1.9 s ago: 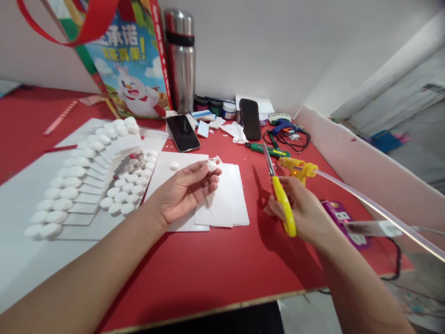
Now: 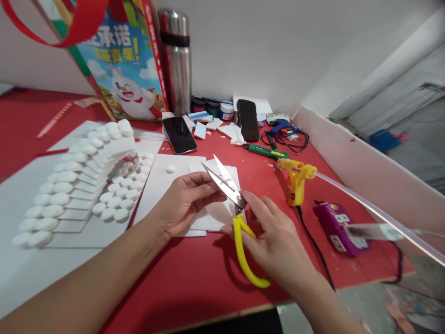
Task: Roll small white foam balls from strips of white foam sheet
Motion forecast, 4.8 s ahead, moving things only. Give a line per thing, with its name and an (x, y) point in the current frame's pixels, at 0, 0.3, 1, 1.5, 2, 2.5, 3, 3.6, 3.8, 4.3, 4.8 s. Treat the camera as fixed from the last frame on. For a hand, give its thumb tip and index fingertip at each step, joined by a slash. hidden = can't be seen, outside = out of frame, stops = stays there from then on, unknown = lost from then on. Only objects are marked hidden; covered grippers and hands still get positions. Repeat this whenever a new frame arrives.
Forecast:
scissors with yellow and red handles: (241, 209) (245, 213) (256, 216) (252, 213) (252, 214) (252, 213) (252, 214) (276, 203) (274, 204) (256, 215) (251, 214)
left hand: (223, 184)/(223, 181) (228, 186)/(224, 185) (228, 191)/(224, 180) (229, 190)/(224, 178) (228, 189)/(223, 178) (226, 189)/(222, 177) (226, 187)/(220, 173) (226, 188)/(223, 179) (227, 187)/(223, 179) (229, 190)/(222, 178) (231, 194)/(225, 180)
right hand: (230, 223)/(239, 193) (235, 224)/(243, 199) (234, 242)/(252, 199) (235, 230)/(248, 197) (237, 229)/(248, 197) (238, 226)/(247, 199) (239, 226)/(247, 199) (255, 213)/(270, 193) (252, 215)/(268, 195) (236, 230)/(251, 200) (234, 225)/(247, 197)

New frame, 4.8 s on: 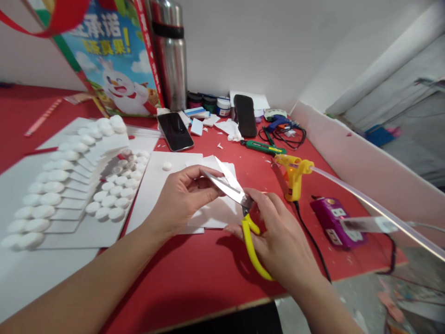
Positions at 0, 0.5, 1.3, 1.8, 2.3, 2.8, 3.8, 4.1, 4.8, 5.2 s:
scissors with yellow and red handles: (248, 210) (248, 209) (266, 198) (267, 199) (264, 187) (262, 181) stops
small white foam ball: (222, 182) (220, 181) (221, 177) (218, 177) (221, 186) (213, 178) (217, 178) (218, 175) (210, 169) (213, 173)
left hand: (228, 191)/(221, 176) (227, 189)/(221, 177) (223, 181)/(220, 173) (221, 179)/(219, 170) (227, 192)/(228, 177) (219, 182)/(222, 169) (219, 181)/(222, 178) (217, 180)/(220, 174) (211, 166)/(214, 168) (215, 169)/(213, 173)
right hand: (232, 221)/(245, 193) (232, 220)/(246, 193) (245, 207)/(259, 193) (249, 207)/(263, 190) (257, 192)/(269, 187) (214, 176)/(222, 186) (220, 177)/(226, 182) (222, 169)/(225, 182) (220, 171)/(218, 165) (216, 175)/(216, 172)

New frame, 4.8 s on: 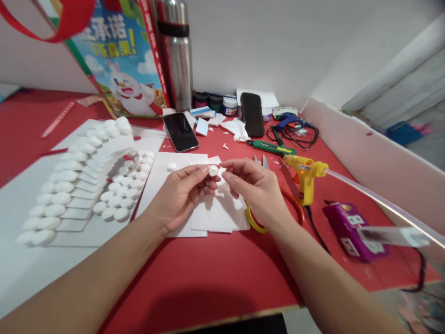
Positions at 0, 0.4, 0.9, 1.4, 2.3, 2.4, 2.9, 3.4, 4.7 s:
small white foam ball: (213, 171) (217, 175) (217, 176) (217, 177) (216, 180) (221, 178) (219, 180) stops
left hand: (214, 168)/(218, 170) (219, 171)/(216, 175) (223, 178)/(218, 175) (222, 182)/(217, 177) (218, 185)/(225, 177) (221, 186)/(226, 173) (225, 183)/(221, 172) (219, 176)/(216, 173) (220, 178)/(216, 175)
right hand: (224, 173)/(222, 168) (219, 177)/(220, 174) (220, 179)/(221, 175) (226, 167)/(229, 188) (215, 180)/(218, 180) (217, 180)/(221, 176) (220, 185)/(221, 180) (223, 181)/(222, 180) (266, 199)/(278, 194)

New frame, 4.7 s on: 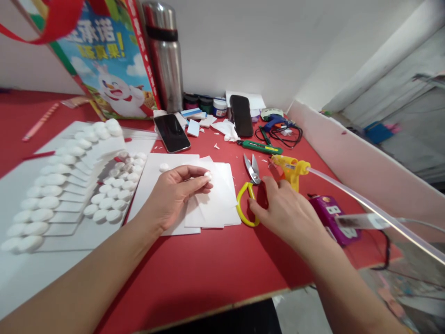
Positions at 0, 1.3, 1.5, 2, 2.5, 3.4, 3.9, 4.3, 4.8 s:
scissors with yellow and red handles: (257, 185) (241, 205) (240, 205) (241, 204) (241, 203) (255, 181) (254, 195) stops
small white foam ball: (208, 176) (214, 178) (214, 179) (215, 179) (215, 180) (198, 166) (167, 163) hidden hidden
thin white foam sheet: (213, 198) (213, 198) (213, 198) (213, 198) (213, 198) (213, 198) (213, 198) (213, 198) (205, 184)
left hand: (211, 177)/(207, 174) (216, 185)/(210, 174) (218, 186)/(212, 174) (216, 186)/(212, 174) (215, 185)/(210, 175) (199, 167)/(198, 164) (167, 162)/(173, 158) (176, 162)/(180, 164) (183, 165)/(191, 156)
right hand: (255, 194)/(266, 190) (230, 218)/(240, 192) (231, 216)/(240, 192) (233, 213)/(241, 191) (235, 212)/(242, 193) (255, 186)/(264, 186) (243, 174)/(256, 173) (209, 175)/(216, 172) (213, 186)/(212, 193)

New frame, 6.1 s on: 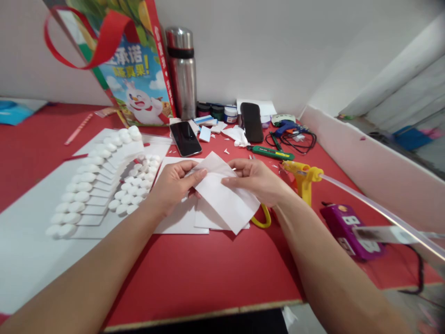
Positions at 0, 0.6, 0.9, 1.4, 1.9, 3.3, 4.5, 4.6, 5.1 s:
thin white foam sheet: (225, 190) (231, 186) (232, 186) (230, 188) (227, 192) (231, 206) (228, 206) (228, 209) (236, 221)
left hand: (211, 172)/(210, 173) (201, 172)/(206, 168) (203, 172)/(210, 174) (212, 175)/(210, 176) (211, 174)/(210, 174) (214, 198)/(223, 163) (217, 197)/(223, 165) (219, 201)/(227, 170) (220, 209)/(232, 174)
right hand: (221, 181)/(220, 173) (236, 167)/(234, 166) (237, 166)/(234, 167) (223, 180)/(227, 162) (222, 182)/(228, 176) (221, 169)/(224, 177) (241, 157)/(246, 168) (234, 153)/(242, 173) (227, 157)/(225, 169)

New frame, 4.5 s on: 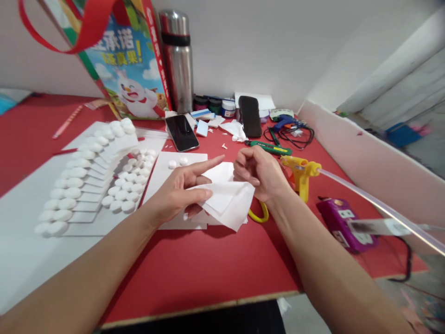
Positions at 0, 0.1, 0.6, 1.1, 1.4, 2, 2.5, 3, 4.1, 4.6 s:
thin white foam sheet: (227, 201) (227, 204) (233, 217) (231, 206) (225, 204) (224, 196) (222, 182) (224, 182) (227, 193) (227, 196)
left hand: (216, 192)/(221, 160) (217, 196)/(226, 164) (218, 204)/(230, 168) (214, 189)/(222, 155) (211, 193)/(223, 158) (211, 185)/(219, 155) (207, 170)/(210, 164) (192, 172)/(197, 173) (196, 171)/(216, 170) (200, 169)/(217, 173)
right hand: (239, 151)/(245, 163) (233, 147)/(241, 168) (225, 151)/(223, 164) (223, 159)/(219, 162) (224, 154)/(220, 164) (223, 156)/(221, 169) (220, 178)/(220, 166) (237, 179)/(234, 177) (211, 187)/(210, 192) (214, 198)/(210, 198)

